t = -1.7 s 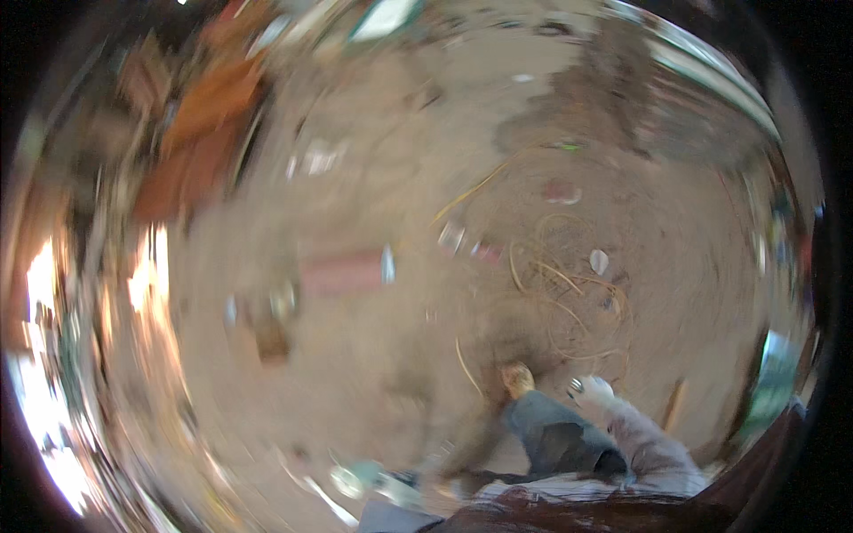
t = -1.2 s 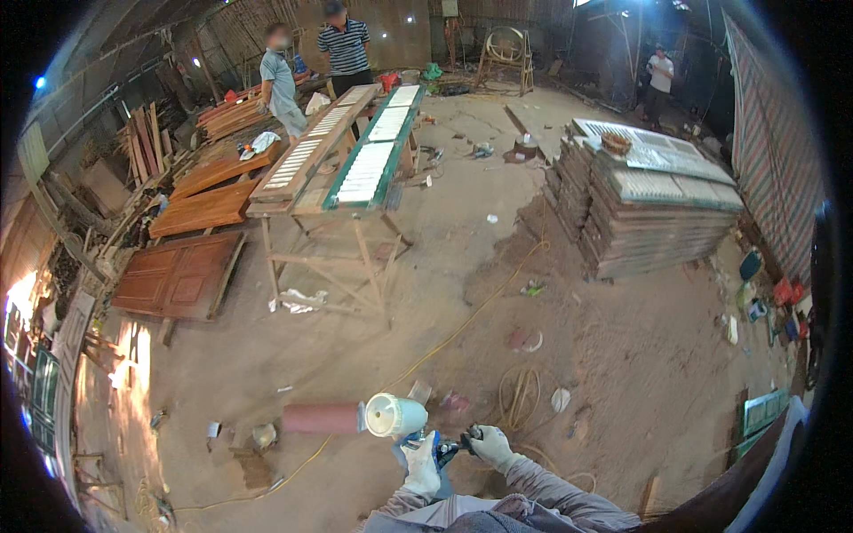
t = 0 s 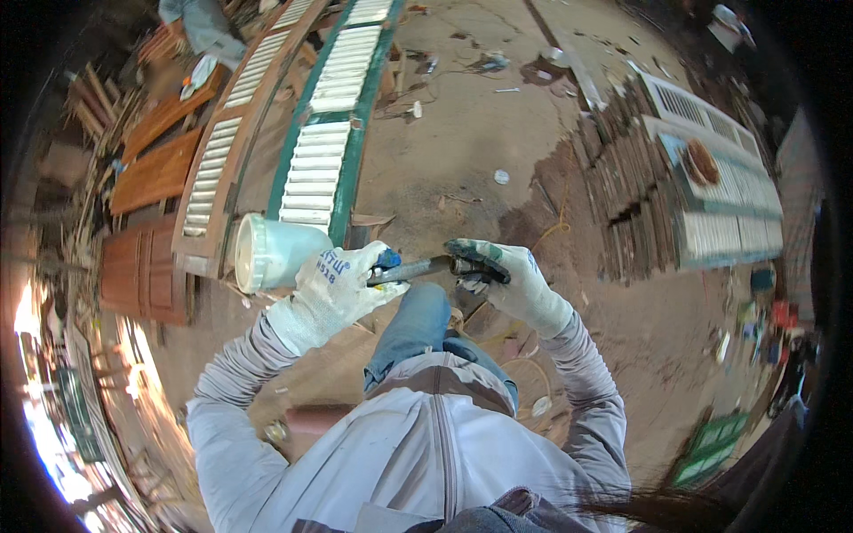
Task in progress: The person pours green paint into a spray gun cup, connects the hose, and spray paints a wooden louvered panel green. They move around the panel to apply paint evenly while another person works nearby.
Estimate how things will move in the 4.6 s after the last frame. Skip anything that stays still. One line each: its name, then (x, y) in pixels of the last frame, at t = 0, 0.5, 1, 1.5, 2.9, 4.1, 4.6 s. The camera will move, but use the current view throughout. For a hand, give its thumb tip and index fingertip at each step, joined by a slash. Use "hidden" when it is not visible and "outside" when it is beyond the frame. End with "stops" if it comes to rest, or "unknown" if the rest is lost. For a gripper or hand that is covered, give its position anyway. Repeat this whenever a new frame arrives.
spray gun with white cup: (327, 264) (277, 147) (273, 130) (410, 111) (362, 172) (361, 260) (332, 272)
green louvered shutter panel: (336, 87) (336, 87) (336, 87) (336, 87) (341, 123) (329, 127) (329, 127)
yellow air hose: (513, 360) (463, 240) (415, 142) (380, 80) (381, 244) (440, 263) (440, 270)
left hand: (397, 291)/(379, 267) (347, 140)/(328, 128) (346, 113)/(316, 116) (462, 77)/(431, 83) (336, 296)/(339, 307) (376, 298)/(375, 282) (350, 308)/(344, 299)
right hand: (461, 283)/(455, 244) (403, 118)/(386, 98) (384, 87)/(358, 77) (461, 56)/(433, 64) (396, 197)/(366, 189) (400, 251)/(378, 246) (371, 294)/(338, 291)

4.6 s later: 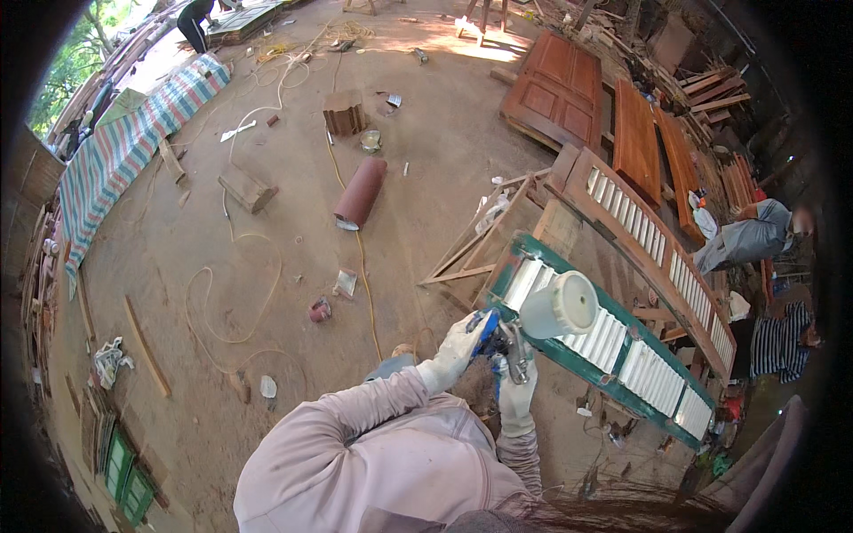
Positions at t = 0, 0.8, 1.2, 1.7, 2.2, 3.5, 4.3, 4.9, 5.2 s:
spray gun with white cup: (526, 329) (553, 360) (548, 390) (578, 419) (541, 390) (566, 403) (628, 455) (616, 448) (640, 464)
yellow air hose: (482, 417) (473, 413) (470, 444) (476, 453) (479, 441) (494, 445) (525, 470) (546, 478) (552, 481)
left hand: (487, 324)/(494, 320) (428, 331)/(433, 333) (388, 335)/(388, 337) (363, 340)/(363, 343) (362, 338)/(361, 340) (377, 324)/(377, 326) (405, 331)/(404, 333) (409, 338)/(407, 339) (416, 341)/(414, 343)
right hand: (495, 356)/(512, 330) (523, 380)/(536, 376) (515, 412)/(530, 416) (545, 428)/(559, 435) (511, 413)/(532, 417) (541, 419)/(551, 422) (606, 454)/(614, 464) (595, 455)/(606, 458) (623, 465)/(624, 470)

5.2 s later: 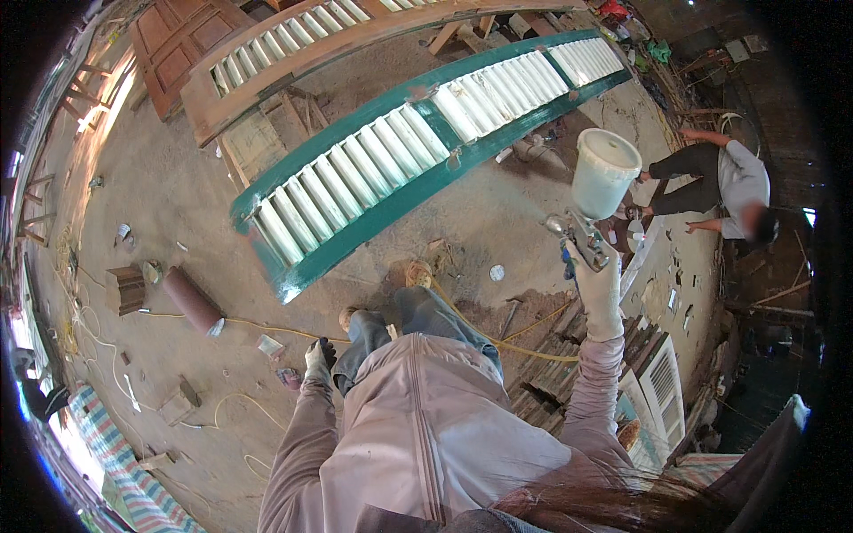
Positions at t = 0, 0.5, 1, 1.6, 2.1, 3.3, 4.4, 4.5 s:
spray gun with white cup: (588, 217) (537, 223) (594, 190) (568, 188) (524, 242) (412, 289) (225, 379) (220, 370)
yellow air hose: (510, 348) (520, 332) (527, 319) (535, 313) (519, 354) (408, 382) (207, 323) (205, 319)
left hand: (323, 337)/(324, 338) (324, 332)/(327, 333) (334, 330)/(335, 330) (340, 324)/(342, 325) (340, 349)/(343, 347) (296, 358)/(301, 355) (178, 260)/(184, 261) (184, 255)/(190, 255)
right hand: (568, 244)/(578, 239) (536, 261)/(550, 242) (572, 213)/(593, 206) (558, 222)/(567, 214) (523, 289)/(525, 268) (410, 343)/(425, 322) (204, 377)/(215, 374) (198, 370)/(208, 366)

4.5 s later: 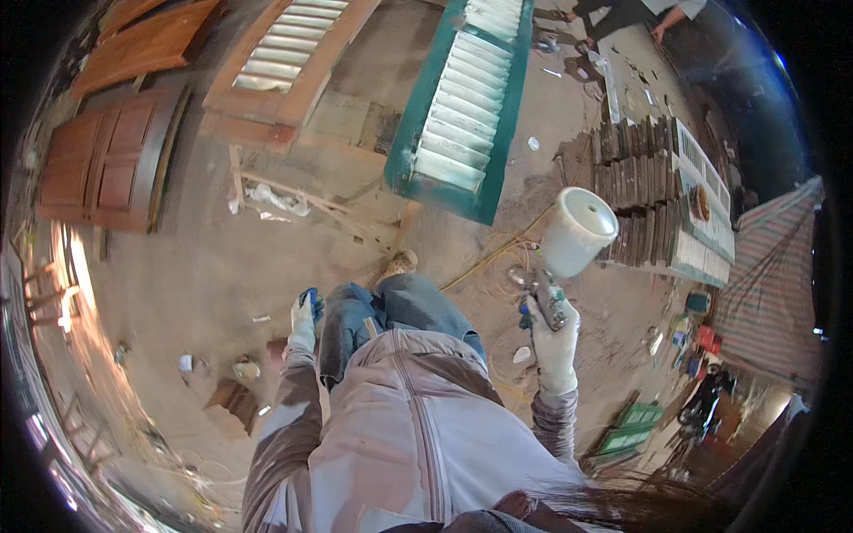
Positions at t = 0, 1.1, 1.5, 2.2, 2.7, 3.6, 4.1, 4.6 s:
spray gun with white cup: (556, 270) (486, 279) (504, 271) (475, 270) (465, 295) (567, 317) (574, 270) (613, 185)
yellow air hose: (493, 256) (397, 353) (393, 360) (369, 344) (371, 364) (476, 364) (622, 289) (651, 237)
left hand: (309, 293)/(313, 290) (274, 230)/(276, 233) (245, 231)/(244, 235) (263, 212)/(265, 216) (262, 213)/(264, 218) (310, 226)/(309, 228) (552, 244)/(559, 262) (602, 174)/(612, 185)
right hand: (527, 302)/(534, 287) (445, 300)/(461, 281) (464, 286)/(476, 277) (430, 286)/(445, 272) (422, 312)/(441, 297) (532, 326)/(548, 311) (573, 303)/(582, 285) (608, 215)/(616, 200)

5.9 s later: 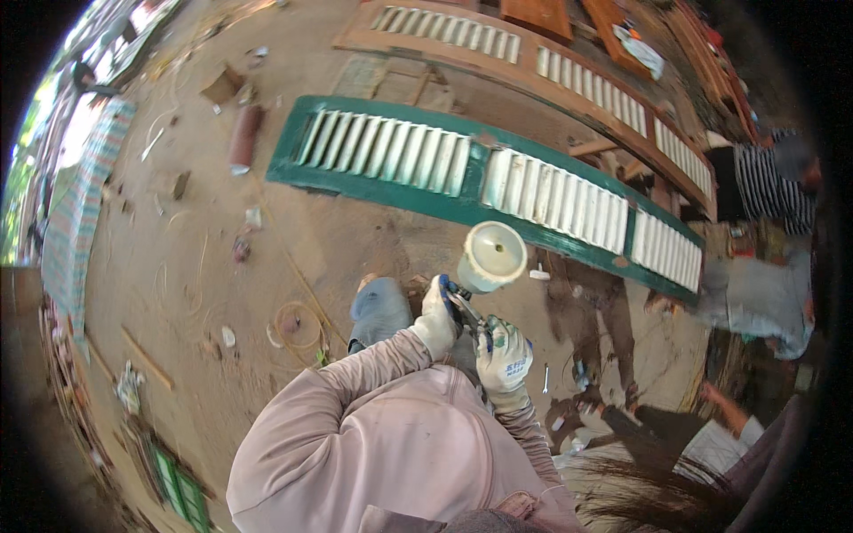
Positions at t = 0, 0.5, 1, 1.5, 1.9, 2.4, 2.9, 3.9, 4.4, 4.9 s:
spray gun with white cup: (475, 286) (447, 308) (487, 284) (573, 314) (528, 298) (612, 323) (606, 321) (654, 341) (617, 307) (672, 339)
yellow air hose: (309, 326) (285, 337) (279, 269) (441, 413) (440, 412) (499, 419) (521, 414) (558, 402) (468, 222) (589, 412)
left hand: (442, 275)/(451, 288) (416, 284)/(427, 298) (357, 274)/(355, 271) (302, 296)/(304, 299) (320, 264)/(323, 267) (333, 275)/(332, 277) (345, 261)/(346, 263) (377, 263)/(376, 265) (394, 261)/(394, 264) (388, 283)/(386, 285)
right hand: (484, 333)/(495, 324) (429, 358)/(445, 324) (456, 312)/(469, 294) (538, 320)/(557, 332) (494, 318)/(514, 318) (584, 332)/(600, 340) (577, 337)/(599, 340) (628, 340)/(637, 353) (597, 329)/(608, 322) (656, 343)/(660, 351)

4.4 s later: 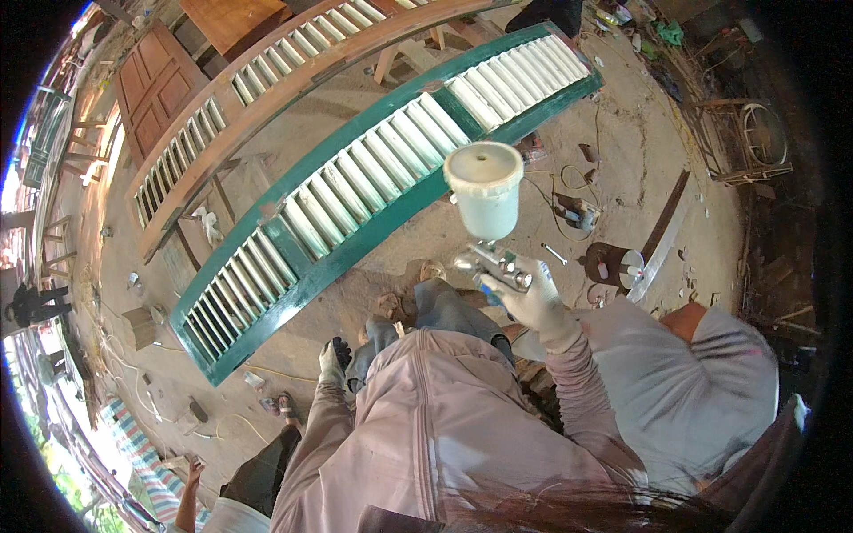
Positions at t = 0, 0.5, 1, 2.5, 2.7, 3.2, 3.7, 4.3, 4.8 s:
spray gun with white cup: (488, 239) (597, 176) (566, 215) (652, 115) (662, 114) (644, 127) (675, 104) (660, 95) (643, 93)
yellow air hose: (273, 369) (565, 340) (561, 356) (653, 237) (659, 230) (664, 244) (655, 239) (658, 233) (561, 177)
left hand: (334, 338)/(338, 337) (350, 351)/(352, 352) (344, 336)/(346, 338) (405, 302)/(406, 300) (407, 302)/(407, 302) (407, 279)/(407, 279) (409, 292)/(409, 293) (407, 278)/(408, 279) (439, 314)/(439, 322)
right hand: (484, 286)/(492, 262) (582, 201)/(597, 199) (558, 251)/(565, 235) (645, 130)/(649, 131) (652, 129)/(659, 128) (641, 151)/(647, 144) (663, 116)/(672, 118) (651, 107)/(655, 108) (609, 73)/(610, 61)

